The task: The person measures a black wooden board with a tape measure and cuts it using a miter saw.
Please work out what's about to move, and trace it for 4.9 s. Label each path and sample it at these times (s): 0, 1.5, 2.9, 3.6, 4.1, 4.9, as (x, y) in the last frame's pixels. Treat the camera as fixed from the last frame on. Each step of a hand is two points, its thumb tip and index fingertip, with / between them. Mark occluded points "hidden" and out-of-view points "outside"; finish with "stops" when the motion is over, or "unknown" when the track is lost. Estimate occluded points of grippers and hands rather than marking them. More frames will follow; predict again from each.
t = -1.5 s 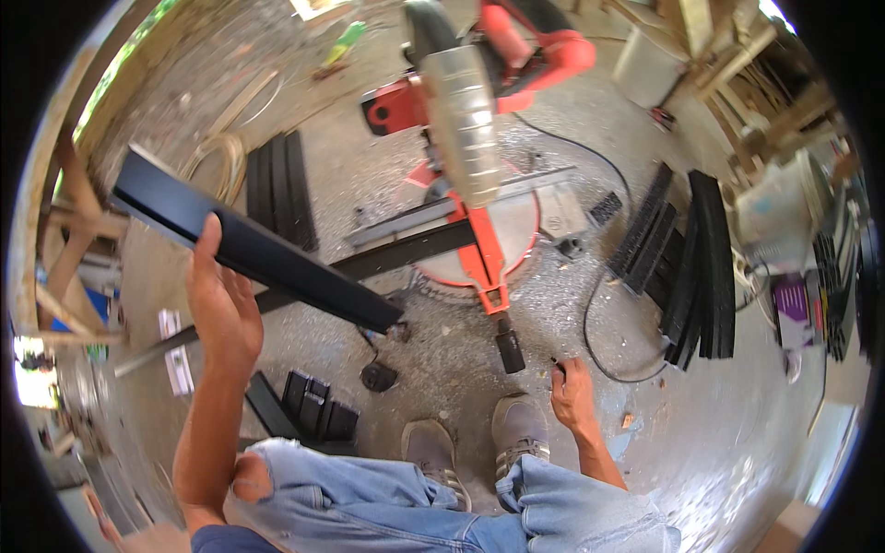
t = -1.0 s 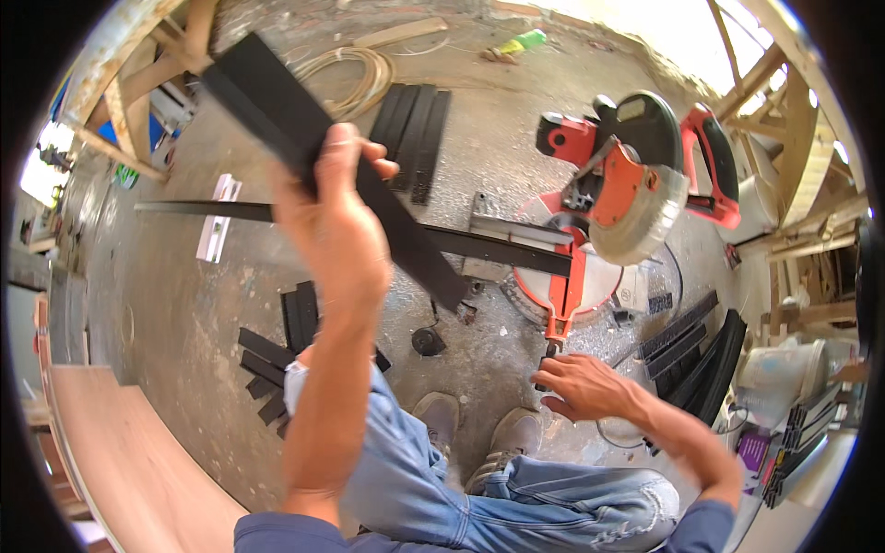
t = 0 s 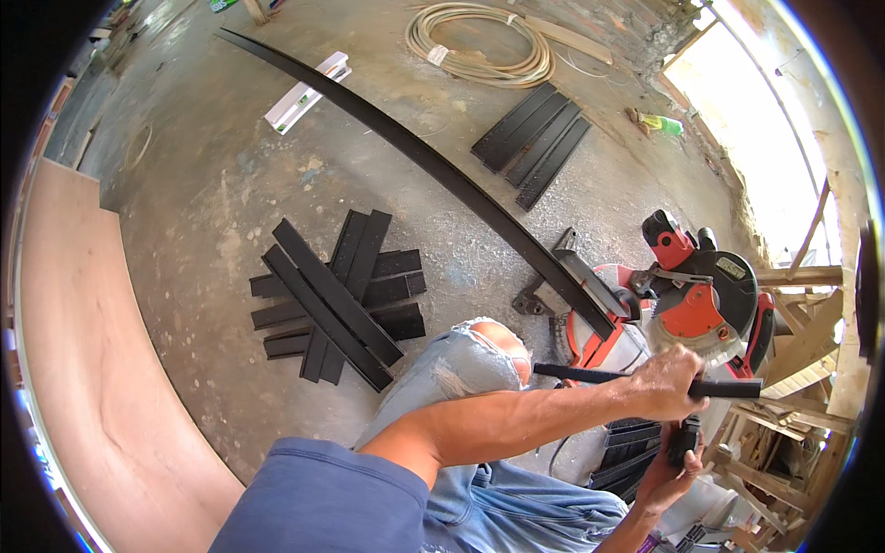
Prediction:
short black board: (647, 383) (676, 294) (597, 251) (588, 245) (589, 243) (590, 238)
black and yellow tape measure: (682, 441) (649, 437) (666, 432) (670, 432) (675, 434) (670, 426)
left hand: (699, 403)/(690, 386) (676, 208)/(701, 256) (578, 106)/(601, 142) (574, 97)/(597, 135) unknown
right hand: (688, 453)/(692, 423) (649, 433)/(654, 414) (648, 426)/(675, 404) (647, 422)/(674, 401) (646, 423)/(674, 403) (640, 414)/(662, 390)

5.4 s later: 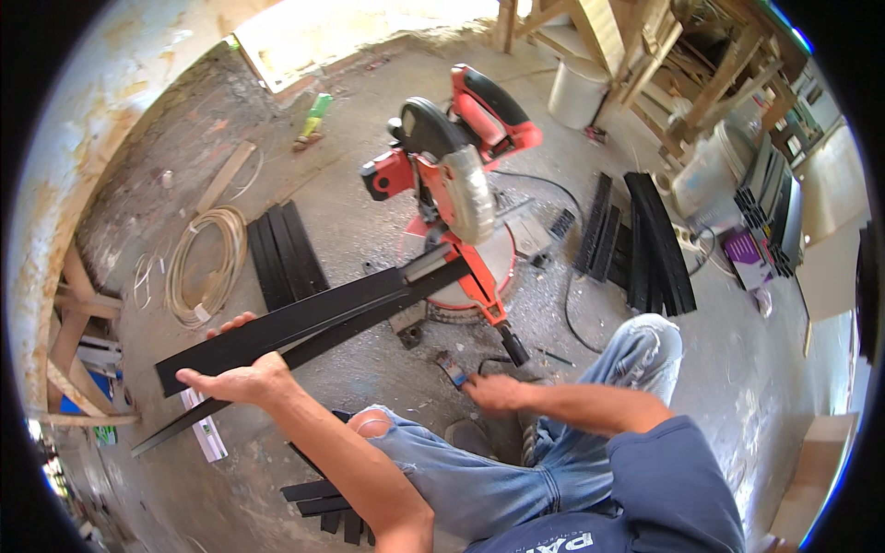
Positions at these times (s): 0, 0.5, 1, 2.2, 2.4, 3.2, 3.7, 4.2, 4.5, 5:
short black board: (283, 328) (306, 313) (324, 292) (381, 299) stops
black and yellow tape measure: (492, 369) (479, 404) stops
long black strip: (307, 350) (311, 347) (292, 395) (327, 392) stops
red and black miter saw: (449, 187) (449, 187) (449, 187) (449, 187) (449, 187) (449, 187) (449, 187) (465, 228) stops
left hand: (176, 376)/(209, 336) (198, 368)/(224, 334) (223, 337)/(248, 310) (315, 328)/(328, 315) (322, 321)/(329, 313) (429, 285)/(421, 266) (435, 286)/(433, 272) (440, 284)/(435, 269) (444, 282)/(439, 266) (447, 280)/(440, 262)
right hand: (481, 403)/(472, 386) (404, 315)/(395, 298) (422, 360)/(418, 351) (438, 277)/(441, 278) (438, 279)/(440, 279) (452, 280)/(445, 279) (460, 83)/(476, 82) (534, 187)/(543, 136) (549, 223)/(566, 178) (550, 218)/(573, 178)

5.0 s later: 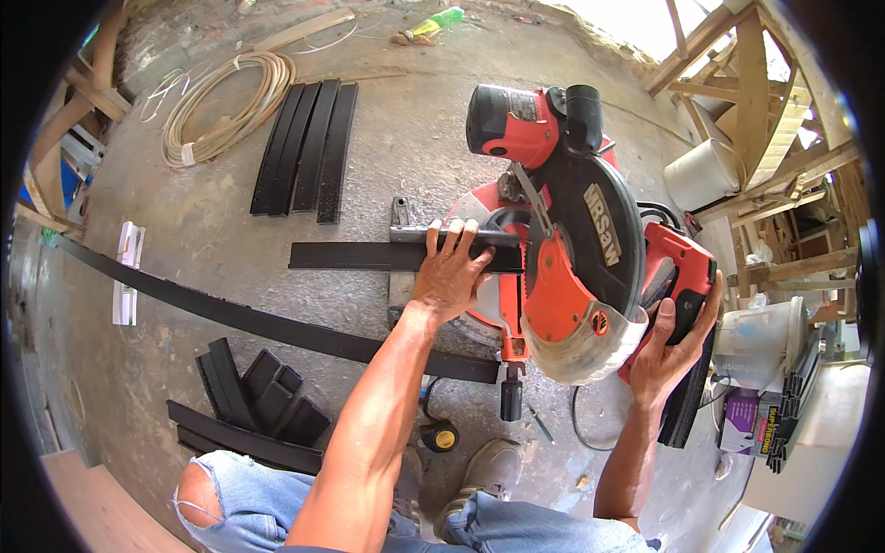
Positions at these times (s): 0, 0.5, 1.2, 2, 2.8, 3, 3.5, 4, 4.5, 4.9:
right hand: (674, 300)/(719, 274) (679, 295)/(721, 265) (676, 299)/(719, 271) (676, 298)/(718, 272) (677, 295)/(721, 268) (678, 295)/(720, 268) (674, 300)/(717, 274) (669, 291)/(691, 260) (719, 256)/(665, 266) (715, 245)/(674, 264)

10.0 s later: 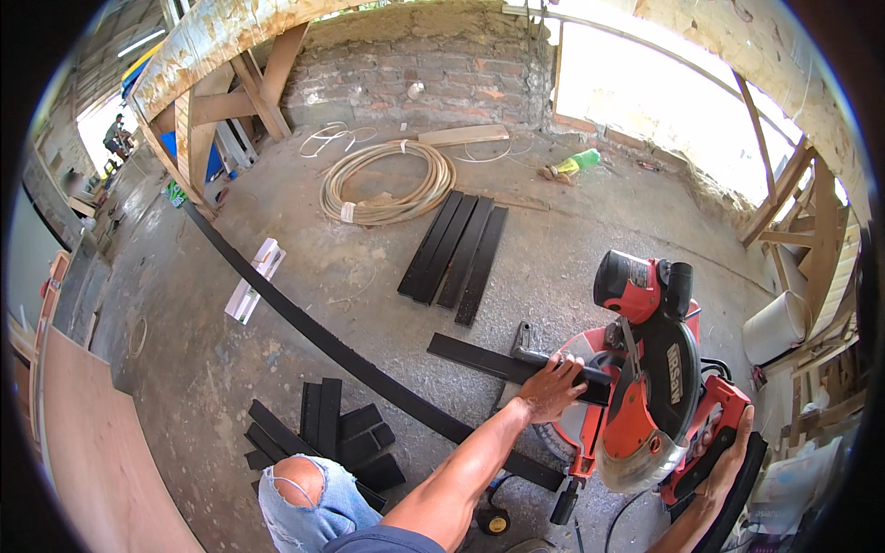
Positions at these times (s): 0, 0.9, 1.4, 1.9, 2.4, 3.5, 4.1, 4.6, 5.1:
red and black miter saw: (650, 380) (650, 381) (650, 381) (647, 383) (643, 387) (640, 391) (642, 390) (648, 382) (639, 394)
right hand: (754, 407)/(719, 419) (752, 412)/(717, 422) (752, 413)/(717, 422) (747, 422)/(712, 428) (740, 432)/(705, 434) (729, 449)/(694, 447) (736, 438)/(701, 441) (752, 411)/(716, 422) (723, 455)/(689, 454)

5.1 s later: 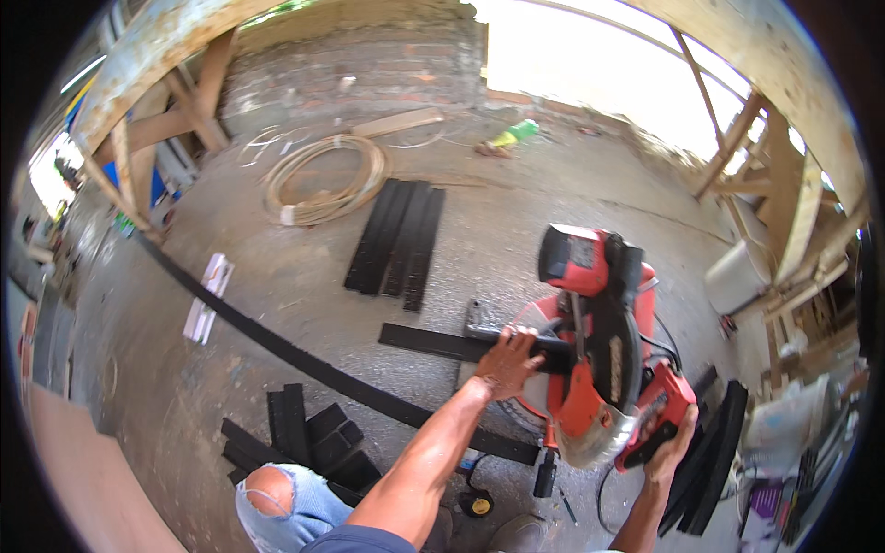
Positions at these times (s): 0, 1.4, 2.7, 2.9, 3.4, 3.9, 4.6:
short black board: (474, 350) (444, 334) (461, 427) (460, 419) (363, 374) (406, 388) (351, 383)
black and yellow tape measure: (476, 503) (476, 503) (522, 463) (513, 448) (521, 487) (502, 482) (540, 481)
red and black miter saw: (597, 357) (609, 310) stops
left hand: (531, 375)/(541, 354) (392, 310)/(398, 317) (490, 421)/(488, 407) (502, 427)/(493, 411) (319, 278)/(353, 300) (325, 291)/(403, 324) (231, 254)/(277, 276)
right hand: (697, 407)/(662, 410) (557, 492)/(561, 483) (493, 489)/(513, 434) (481, 466)/(518, 407) (504, 497)/(512, 467) (487, 494)/(491, 462) (515, 494)/(529, 451)

